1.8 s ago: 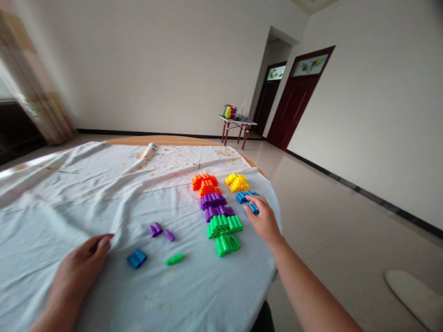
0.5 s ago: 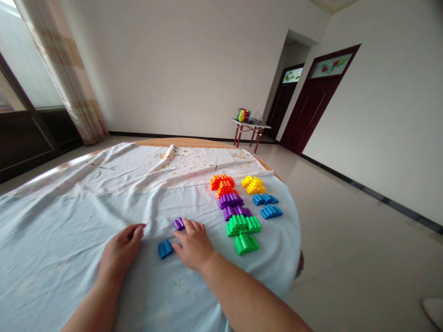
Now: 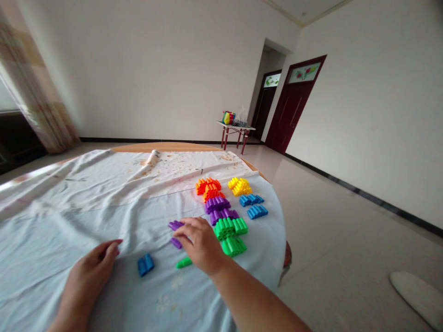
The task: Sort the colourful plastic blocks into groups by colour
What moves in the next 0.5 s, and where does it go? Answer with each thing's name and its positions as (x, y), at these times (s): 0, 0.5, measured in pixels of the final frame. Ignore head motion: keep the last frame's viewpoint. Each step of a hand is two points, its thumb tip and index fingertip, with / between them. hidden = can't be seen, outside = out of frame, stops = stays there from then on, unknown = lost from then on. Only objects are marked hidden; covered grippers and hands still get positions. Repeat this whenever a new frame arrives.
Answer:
small purple block: (176, 226) (227, 207)
right hand: (177, 237)/(172, 235) (229, 211)/(224, 207)

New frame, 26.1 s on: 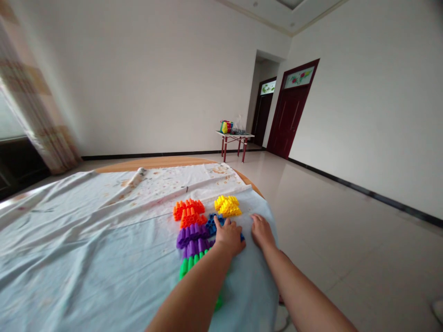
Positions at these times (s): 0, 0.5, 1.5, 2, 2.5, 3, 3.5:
pile of blue blocks: (220, 227) (156, 250) (94, 257) stops
pile of purple blocks: (193, 241) (102, 263) (9, 296) stops
pile of green blocks: (194, 268) (194, 268) (139, 309) (35, 318) (83, 272) stops
pile of yellow blocks: (227, 206) (227, 206) (227, 206) (227, 206) (224, 206) (198, 211) (102, 245)
pile of orange blocks: (190, 212) (190, 212) (190, 212) (190, 212) (190, 212) (169, 218) (113, 224)
left hand: (248, 244)/(242, 235) (169, 261)/(173, 250) (185, 316)/(194, 297) (121, 287)/(132, 269) (242, 215)/(239, 201) (216, 225)/(216, 215) (116, 251)/(123, 243)
right hand: (255, 223)/(251, 217) (256, 224)/(253, 218) (255, 224)/(253, 218) (253, 215)/(252, 213) (246, 214)/(244, 208) stops

